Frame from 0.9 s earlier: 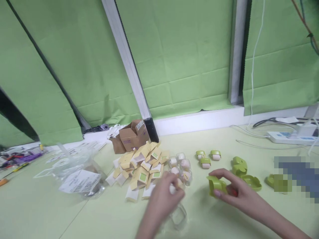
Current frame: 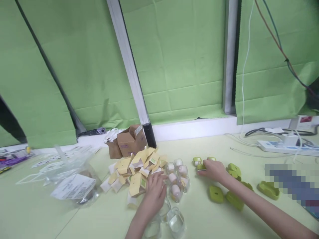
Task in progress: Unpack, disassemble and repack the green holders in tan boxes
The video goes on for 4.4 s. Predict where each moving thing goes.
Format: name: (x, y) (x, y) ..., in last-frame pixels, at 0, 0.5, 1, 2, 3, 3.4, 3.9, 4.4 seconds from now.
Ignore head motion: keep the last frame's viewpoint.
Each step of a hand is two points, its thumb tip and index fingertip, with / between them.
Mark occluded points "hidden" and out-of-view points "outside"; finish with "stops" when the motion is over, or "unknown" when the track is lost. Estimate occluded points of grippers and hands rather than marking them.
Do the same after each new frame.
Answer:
green holder with pink insert: (201, 168) (200, 188) (194, 184) (204, 196) (199, 194) (206, 201) (210, 202) (206, 197)
small red tool: hidden hidden (225, 201) hidden hidden hidden (229, 192) hidden
left hand: (166, 185)/(170, 181) (193, 173)/(201, 176) (191, 176)/(196, 182) (208, 201)/(202, 194) (201, 195)/(200, 193) (217, 218)/(198, 183) (212, 202)/(199, 186) (209, 194)/(209, 198)
right hand: (200, 169)/(205, 169) (213, 162)/(205, 166) (212, 199)/(209, 204) (225, 181)/(217, 177) (217, 204)/(204, 200) (220, 187)/(212, 178) (210, 187)/(209, 191) (210, 191)/(207, 196)

